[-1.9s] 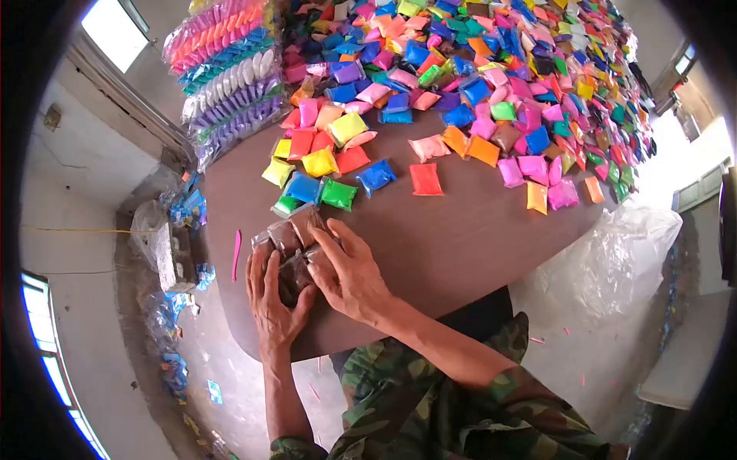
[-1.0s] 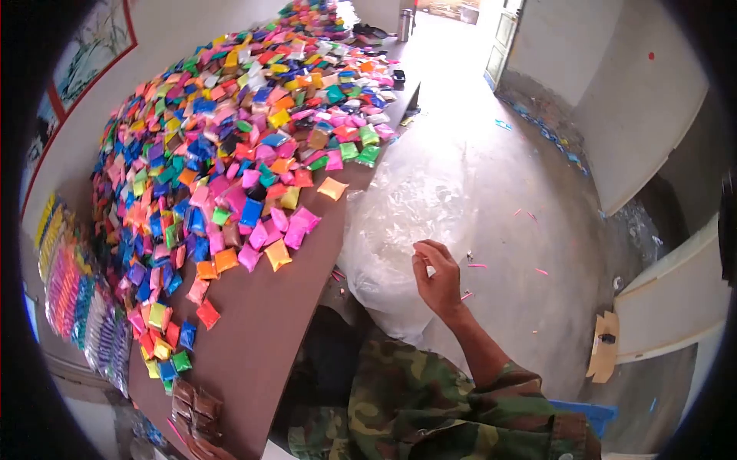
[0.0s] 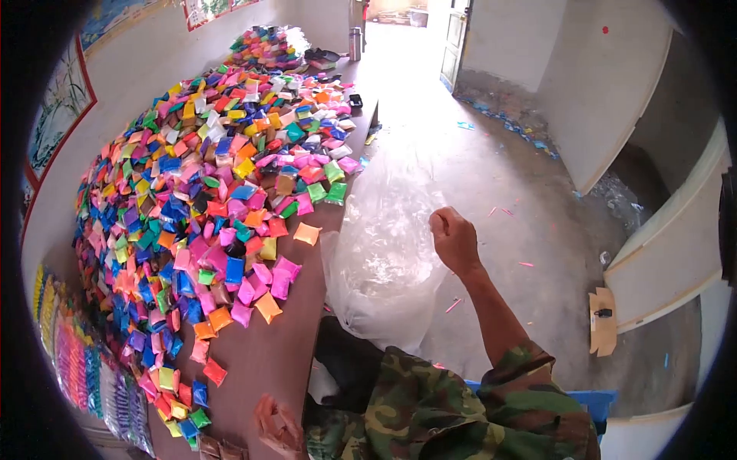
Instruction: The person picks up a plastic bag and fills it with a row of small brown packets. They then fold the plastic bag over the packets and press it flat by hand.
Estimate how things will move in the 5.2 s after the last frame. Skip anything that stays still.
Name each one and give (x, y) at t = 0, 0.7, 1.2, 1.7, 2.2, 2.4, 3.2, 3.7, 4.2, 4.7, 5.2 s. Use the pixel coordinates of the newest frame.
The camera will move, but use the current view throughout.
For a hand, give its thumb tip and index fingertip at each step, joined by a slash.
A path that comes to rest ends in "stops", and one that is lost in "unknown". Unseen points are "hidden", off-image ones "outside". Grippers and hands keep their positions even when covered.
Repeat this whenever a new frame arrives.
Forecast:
clear plastic bag: (403, 219) (341, 316) (318, 336) (328, 376) (319, 396) (318, 406) (250, 373) (268, 362) (260, 364) (273, 358) (265, 377)
left hand: (285, 411)/(268, 401) (304, 347)/(319, 320) (257, 373)/(283, 368) (223, 384)/(259, 351) (261, 432)/(299, 404) (281, 457)/(307, 441) (323, 411)/(314, 410) (340, 413)/(328, 405) (328, 407)/(307, 392) (303, 413)/(300, 404) (286, 430)/(288, 421)
right hand: (435, 215)/(435, 222) (390, 312)/(375, 284) (390, 309)/(375, 306) (363, 333)/(348, 323) (346, 356)/(328, 343) (339, 361)/(321, 346) (312, 344)/(291, 361) (299, 356)/(291, 363) (287, 356)/(279, 359) (299, 358)/(291, 358) (317, 336)/(288, 329)

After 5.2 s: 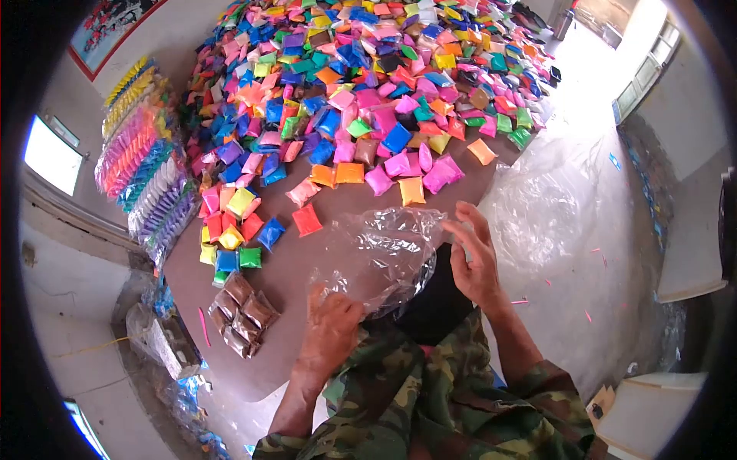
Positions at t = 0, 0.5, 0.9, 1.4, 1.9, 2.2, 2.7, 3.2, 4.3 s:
clear plastic bag: (378, 255) (367, 260) (357, 266) (353, 268) (353, 269) (354, 263) (347, 253) (362, 248) (361, 252)
left hand: (351, 319)/(361, 312) (337, 320)/(343, 316) (340, 326)/(336, 317) (334, 321)/(336, 312) (344, 330)/(331, 314) (331, 307)/(325, 291) (303, 295)/(293, 288) (310, 299)/(306, 297) (307, 301)/(308, 306)
right hand: (460, 247)/(445, 222) (390, 293)/(384, 288) (369, 274)/(402, 271) (416, 277)/(415, 276) (419, 270)/(417, 264) (416, 266)/(415, 259) (366, 284)/(363, 262) (301, 279)/(314, 275) (301, 278)/(307, 274)

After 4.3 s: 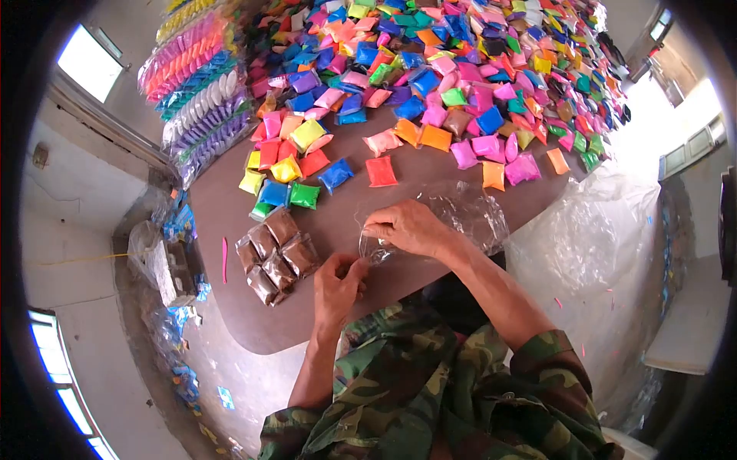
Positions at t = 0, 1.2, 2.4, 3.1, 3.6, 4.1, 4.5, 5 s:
clear plastic bag: (438, 221) (433, 226) (441, 240) (435, 242) (437, 230) (438, 225) (447, 228) (450, 225)
left hand: (364, 258)/(361, 263) (356, 258)/(358, 265) (355, 240)/(348, 243) (422, 284)/(422, 265) (411, 277)/(405, 246) (408, 276)/(404, 245) (411, 277)/(407, 244) (434, 281)/(428, 246)
right hand: (367, 231)/(371, 229) (373, 245)/(368, 234) (402, 228)/(402, 212) (496, 260)/(496, 256) (502, 234)/(500, 234) (511, 226)/(506, 225) (520, 223)/(517, 222) (506, 219)/(515, 209)

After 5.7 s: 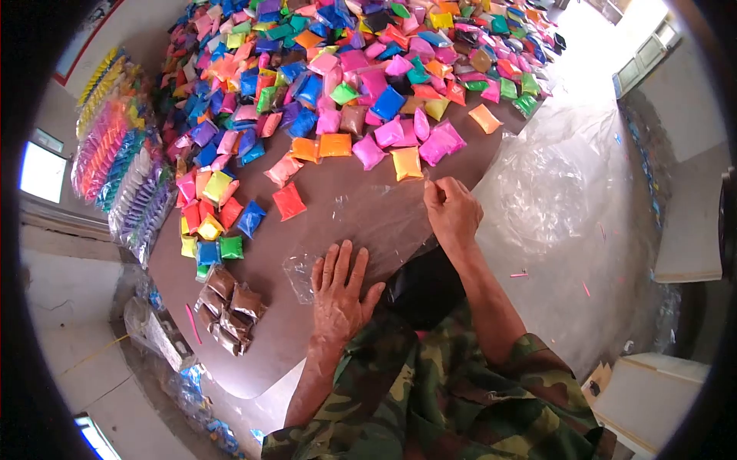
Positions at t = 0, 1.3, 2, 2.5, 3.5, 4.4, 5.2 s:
clear plastic bag: (366, 230) (355, 226) (341, 235) (334, 244) (333, 249) (336, 238) (327, 219)
left hand: (378, 285)/(363, 252) (328, 234)/(321, 216) (331, 291)/(322, 268) (320, 313)/(306, 297) (303, 311)/(292, 300) (349, 310)/(341, 314) (347, 285)/(342, 262)
right hand: (431, 183)/(439, 189) (393, 229)/(385, 196) (395, 228)/(385, 198) (393, 225)/(386, 206) (392, 234)/(389, 225) (357, 218)/(346, 194) (366, 263)/(365, 224)

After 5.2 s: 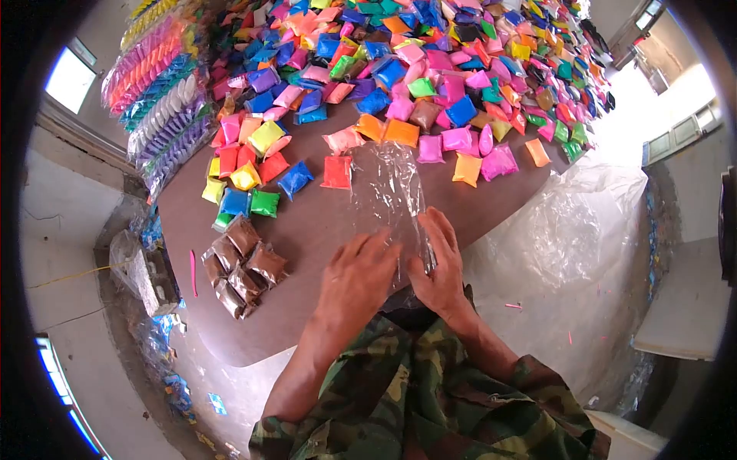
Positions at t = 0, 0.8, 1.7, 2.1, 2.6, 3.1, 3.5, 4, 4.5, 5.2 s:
clear plastic bag: (388, 201) (360, 186) (355, 207) (358, 206) (362, 207) (359, 201) (363, 189) (365, 194) (369, 191) (389, 192)
stack of brown packets: (266, 263) (266, 263) (271, 263) (273, 262) (279, 278) (345, 245) (396, 248) (393, 247) (408, 244) (410, 247)
left hand: (392, 271)/(394, 247) (398, 258)/(381, 209) (289, 254)/(275, 239) (268, 271)/(259, 255) (276, 288)/(267, 258) (345, 264)/(337, 235) (386, 264)/(385, 233) (385, 262)/(387, 233) (405, 259)/(400, 236) (412, 264)/(416, 236)
right hand: (412, 254)/(423, 216) (407, 243)/(419, 206) (399, 254)/(411, 222) (401, 255)/(413, 221) (402, 257)/(414, 222) (402, 255)/(416, 220) (410, 252)/(424, 217) (410, 257)/(417, 250) (415, 255)/(422, 246) (428, 236)/(433, 213)

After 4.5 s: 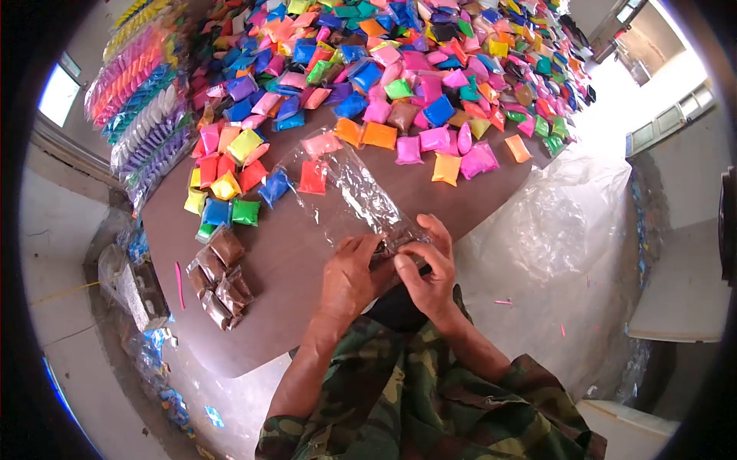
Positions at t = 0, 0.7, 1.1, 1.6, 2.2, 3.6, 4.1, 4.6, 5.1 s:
clear plastic bag: (348, 195) (368, 195) (328, 200) (332, 200) (332, 197) (333, 207) (334, 198) stops
stack of brown packets: (389, 246) (392, 249) (369, 255) (380, 259) (382, 258) hidden hidden hidden hidden
stack of brown packets: (234, 293) (234, 293) (234, 293) (234, 293) (234, 293) (260, 298) (331, 239) (367, 241) (370, 238)
left hand: (387, 262)/(381, 239) (395, 267)/(397, 238) (368, 271)/(367, 244) (383, 267)/(384, 240) (381, 271)/(380, 241) (257, 307)/(241, 285) (335, 253)/(323, 228) (368, 259)/(363, 232) (367, 259)/(368, 227)
right hand: (397, 258)/(404, 248) (409, 238)/(413, 214) (386, 239)/(388, 215) (392, 235)/(393, 217) (393, 233)/(392, 216) (392, 237)/(393, 221) (394, 232)/(392, 217) (390, 233)/(390, 212) (392, 226)/(389, 210)

